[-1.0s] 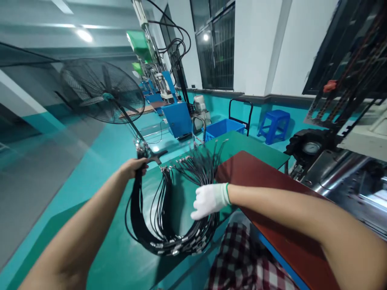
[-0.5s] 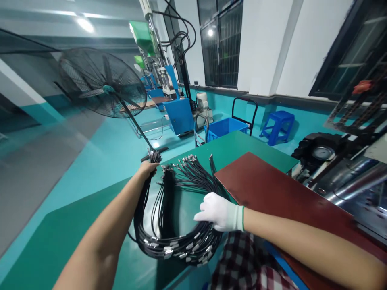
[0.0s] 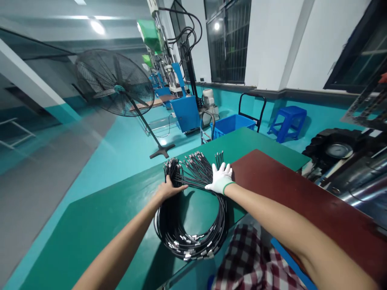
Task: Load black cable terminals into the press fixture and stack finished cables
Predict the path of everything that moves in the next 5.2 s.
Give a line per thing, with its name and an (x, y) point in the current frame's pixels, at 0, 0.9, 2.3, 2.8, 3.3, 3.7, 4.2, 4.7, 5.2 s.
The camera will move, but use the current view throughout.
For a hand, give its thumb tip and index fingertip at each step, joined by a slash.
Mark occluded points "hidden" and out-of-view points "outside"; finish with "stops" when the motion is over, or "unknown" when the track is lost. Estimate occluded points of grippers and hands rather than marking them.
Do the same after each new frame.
bundle of black cables: (190, 242) (175, 236) hidden hidden hidden hidden hidden hidden hidden
left hand: (185, 185)/(168, 176) (201, 274)/(199, 238) unknown
right hand: (206, 188)/(216, 164) (210, 189)/(212, 169) outside unknown

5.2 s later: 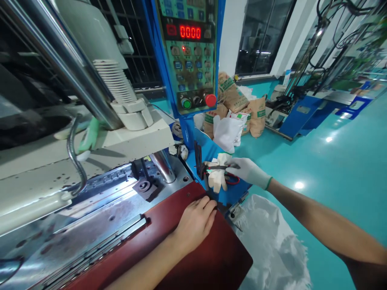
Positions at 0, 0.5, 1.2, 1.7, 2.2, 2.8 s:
flat black metal strip: (218, 168) (228, 155) (214, 156) hidden hidden hidden
off-white work glove: (217, 174) (217, 174) (219, 168) (213, 154) (197, 152) (197, 152)
green utility knife: hidden hidden hidden (211, 170) (213, 160) outside
left hand: (213, 209)/(217, 208) (218, 197)/(220, 188) (215, 202)/(216, 201) (215, 202)/(216, 200) (214, 210)/(213, 204) outside/(97, 289)
right hand: (227, 169)/(225, 166) (242, 150)/(240, 149) (209, 149)/(207, 143) (210, 145)/(211, 145) (224, 165)/(220, 158) outside

